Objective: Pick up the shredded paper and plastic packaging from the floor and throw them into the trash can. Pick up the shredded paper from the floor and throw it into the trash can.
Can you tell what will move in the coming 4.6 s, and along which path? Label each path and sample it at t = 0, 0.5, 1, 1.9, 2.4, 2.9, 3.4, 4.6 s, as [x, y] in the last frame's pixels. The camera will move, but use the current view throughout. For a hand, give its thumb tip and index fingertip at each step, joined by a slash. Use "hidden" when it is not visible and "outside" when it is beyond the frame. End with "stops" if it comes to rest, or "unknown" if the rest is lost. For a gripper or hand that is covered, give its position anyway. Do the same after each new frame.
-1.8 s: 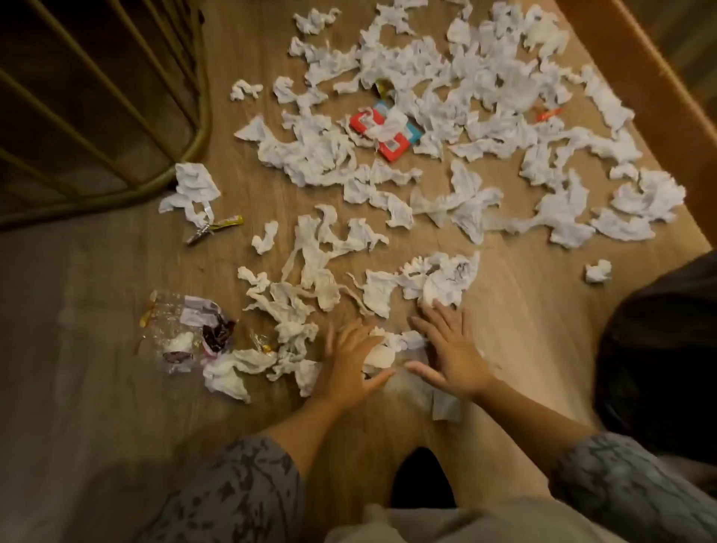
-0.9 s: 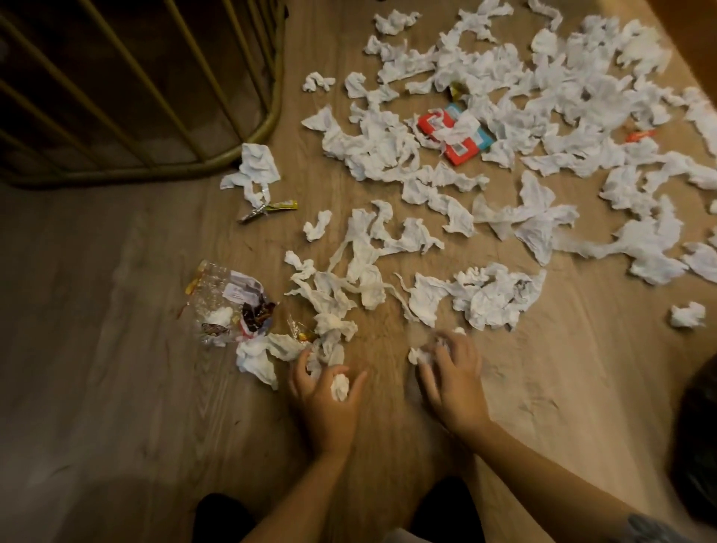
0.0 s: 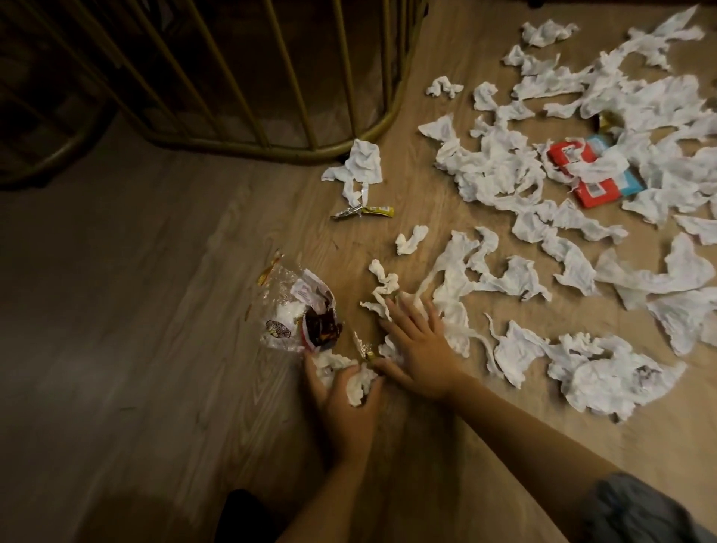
wad of white shredded paper: [350, 378] [347, 403] [331, 324] [436, 232] outside hidden hidden hidden
wad of white shredded paper: [398, 336] [421, 380] [422, 344] [545, 287] outside hidden hidden hidden
clear plastic snack bag: [300, 310] [314, 329] [310, 336] [425, 271] outside hidden hidden hidden
wad of white shredded paper: [603, 372] [603, 372] [603, 372] [603, 372] [603, 372] hidden hidden [581, 357]
left hand: [382, 382]/[365, 372] [357, 389]/[351, 372] [372, 337]/[331, 316] [475, 204]/[437, 239] outside unknown
right hand: [376, 357]/[379, 317] [408, 384]/[406, 354] [414, 357]/[412, 324] [520, 263]/[529, 292] outside unknown

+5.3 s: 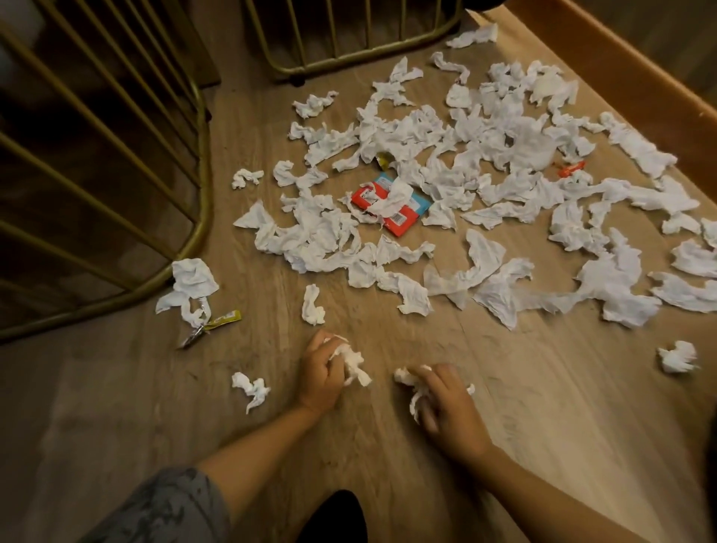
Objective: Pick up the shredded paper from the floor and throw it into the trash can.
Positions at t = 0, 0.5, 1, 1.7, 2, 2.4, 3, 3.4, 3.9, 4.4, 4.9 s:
wad of white shredded paper: [350, 362] [258, 378] [264, 374] [473, 182] outside outside hidden hidden hidden hidden hidden
wad of white shredded paper: [421, 389] [314, 313] [320, 375] outside hidden outside hidden hidden hidden hidden hidden
wad of white shredded paper: [190, 288] [190, 288] [190, 288] [190, 288] [190, 288] [190, 288] [190, 288] [190, 288] [190, 288] [187, 275] [239, 281]
yellow and silver stick wrapper: [211, 327] [211, 327] [211, 327] hidden hidden hidden hidden hidden hidden hidden [234, 312]
wad of white shredded paper: [314, 235] [314, 235] [314, 235] [314, 235] [314, 235] [314, 235] [314, 235] [314, 235] [314, 235] [295, 232] [295, 258]
left hand: [339, 350]/[351, 346] [259, 373]/[247, 356] [261, 379]/[260, 360] [542, 117]/[525, 190] outside outside outside [478, 161]/[480, 154] [272, 245]/[276, 240] [241, 296]/[199, 282] [254, 285]/[241, 300]
right hand: [421, 393]/[407, 367] [309, 319]/[317, 303] [324, 384]/[311, 361] [637, 183]/[650, 198] unknown

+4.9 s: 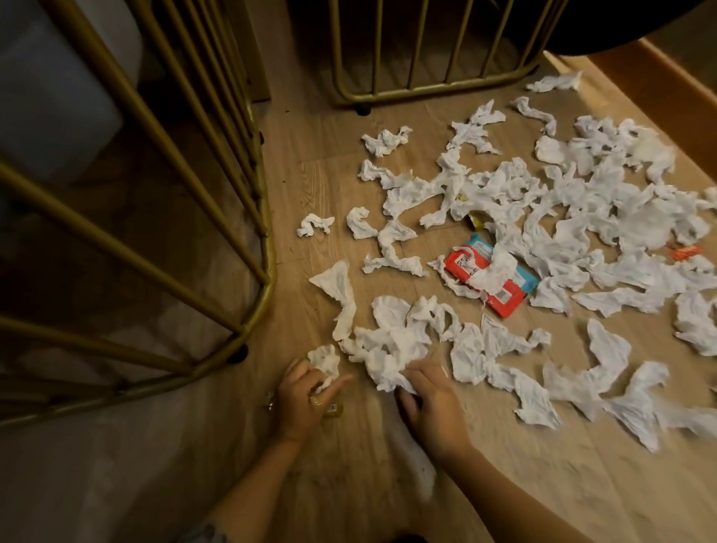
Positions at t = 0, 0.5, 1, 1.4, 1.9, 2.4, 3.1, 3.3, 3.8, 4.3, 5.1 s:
wad of white shredded paper: [323, 365] [326, 294] [350, 337] [348, 367] [341, 363] [452, 276] outside outside hidden hidden hidden
yellow and silver stick wrapper: [314, 403] [335, 304] [328, 338] [324, 363] [342, 378] hidden hidden hidden hidden hidden hidden
wad of white shredded paper: [392, 341] [406, 352] [396, 383] [414, 374] [412, 400] [523, 310] outside outside outside hidden hidden
wad of white shredded paper: [611, 381] [611, 381] [611, 381] [611, 381] [611, 381] [611, 381] [611, 381] [611, 381] [611, 381] [611, 381] [592, 369]
left hand: [344, 374]/[323, 389] [323, 260]/[326, 267] [372, 353]/[362, 319] [350, 367]/[360, 331] [376, 378]/[347, 350] [462, 278]/[459, 268] outside outside unknown
right hand: [400, 385]/[394, 376] [436, 332]/[419, 314] [396, 399]/[401, 372] [419, 367]/[412, 345] [394, 406]/[403, 395] [504, 311]/[513, 294] outside outside unknown

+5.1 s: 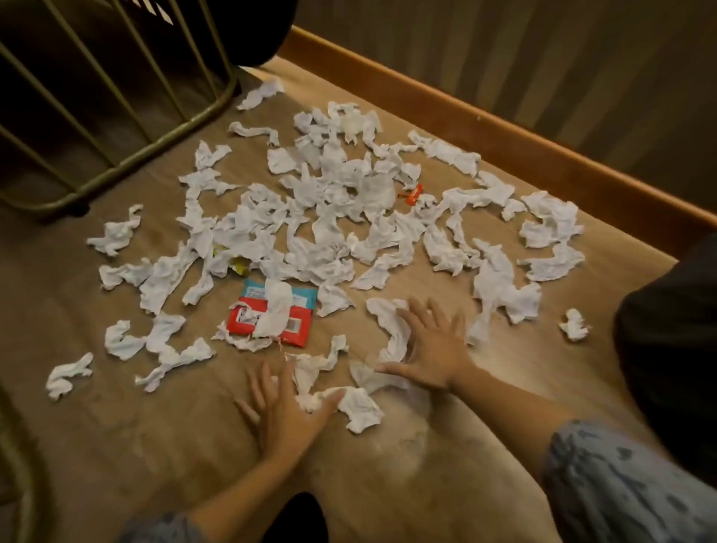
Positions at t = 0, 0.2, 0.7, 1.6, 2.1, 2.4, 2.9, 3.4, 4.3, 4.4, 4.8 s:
wad of white shredded paper: [330, 390] [345, 390] [340, 369] [359, 345] [370, 243] [467, 173] outside hidden hidden hidden hidden
wad of white shredded paper: [390, 341] [386, 345] [389, 381] [401, 365] [455, 274] [589, 198] outside hidden hidden hidden hidden
wad of white shredded paper: [381, 266] [381, 266] [381, 266] [381, 266] [381, 266] [381, 266] hidden hidden [400, 250] [403, 253] [404, 303]
wad of white shredded paper: [501, 289] [501, 289] [501, 289] [501, 289] [501, 289] [501, 289] [501, 289] [501, 289] [449, 284] [437, 292] [474, 305]
left hand: [343, 390]/[291, 355] [374, 406]/[332, 345] [319, 368]/[339, 349] [367, 346]/[361, 322] [391, 228]/[388, 243] [498, 177]/[506, 157] outside outside [413, 265]/[390, 232] [415, 273]/[401, 247] [414, 302]/[411, 299]
right hand: [378, 368]/[398, 308] [366, 381]/[384, 326] [380, 374]/[373, 349] [399, 370]/[400, 352] [441, 253]/[438, 281] [571, 182]/[575, 169] outside outside [441, 305]/[458, 268] [437, 309]/[445, 290] [480, 306]/[480, 304]

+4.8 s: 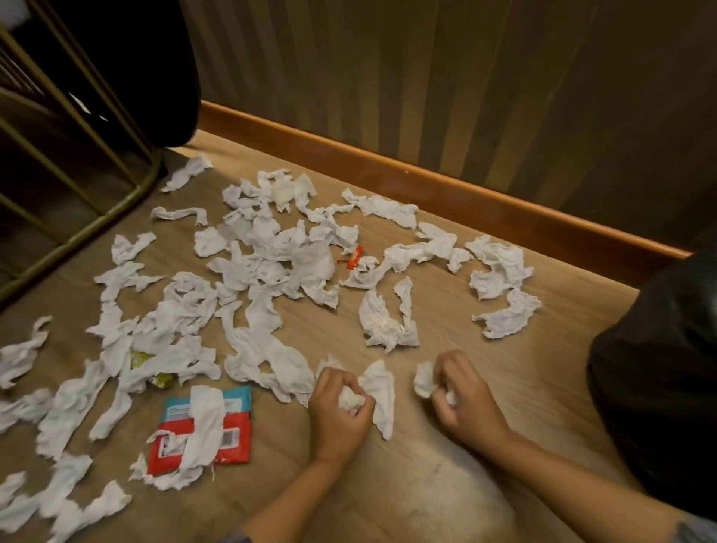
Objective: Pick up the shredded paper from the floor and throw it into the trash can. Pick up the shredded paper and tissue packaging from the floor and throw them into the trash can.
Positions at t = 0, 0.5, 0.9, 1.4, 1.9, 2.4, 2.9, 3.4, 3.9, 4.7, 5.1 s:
wad of white shredded paper: [350, 397] [302, 362] [339, 403] [347, 426] [390, 370] outside outside hidden hidden hidden hidden
wad of white shredded paper: [431, 383] [379, 309] [419, 357] [394, 431] [462, 355] outside outside hidden hidden hidden hidden
red and blue tissue pack: [202, 429] [202, 429] [202, 429] [202, 429] [202, 429] [202, 429] [202, 429] [202, 429] [202, 429] [167, 436] [181, 439]
wad of white shredded paper: [62, 498] [62, 498] [62, 498] [62, 498] [62, 498] [62, 498] [62, 498] [62, 498] [62, 498] [44, 511] [134, 485]
left hand: [362, 393]/[357, 392] [311, 354]/[293, 341] [341, 414]/[338, 389] [362, 443]/[349, 420] [418, 375]/[383, 370] outside outside [497, 186]/[496, 186] [29, 357]/[48, 356] [44, 499]/outside [142, 487]/[143, 464]
right hand: [436, 385]/[435, 383] [370, 321]/[371, 308] [417, 365]/[411, 344] [383, 455]/[380, 425] [457, 379]/[447, 352] outside outside [607, 173]/[590, 192] [118, 305]/[143, 328] [147, 507]/[143, 423] [183, 485]/[162, 443]

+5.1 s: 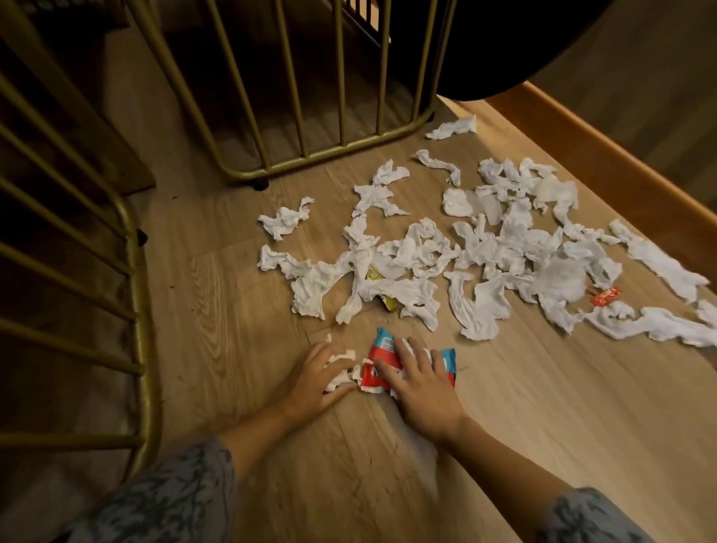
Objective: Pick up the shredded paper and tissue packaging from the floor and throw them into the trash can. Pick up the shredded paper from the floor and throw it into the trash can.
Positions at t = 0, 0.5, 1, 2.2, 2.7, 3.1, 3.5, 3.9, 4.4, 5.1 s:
red and blue tissue pack: [406, 365] [432, 343] outside hidden hidden hidden hidden hidden hidden hidden
wad of white shredded paper: [339, 371] [341, 329] [599, 257] outside hidden hidden hidden hidden hidden hidden
wad of white shredded paper: [305, 279] [305, 279] [305, 279] [305, 279] [305, 279] [305, 279] [305, 279] [307, 270] [340, 291] [357, 269]
shredded paper with yellow wrapper: [398, 291] [398, 291] [398, 291] [398, 291] [398, 291] [398, 291] [398, 291] [385, 279] [392, 314] [398, 285]
left hand: [357, 380]/[354, 360] [362, 320]/[362, 315] [629, 235]/[610, 274] outside outside [657, 294]/[648, 243] [416, 254]/[411, 247] [338, 297]/[302, 259] [342, 296]/[349, 282] [374, 274]/[368, 265]
right hand: [380, 398]/[376, 355] [428, 338]/[435, 327] outside unknown

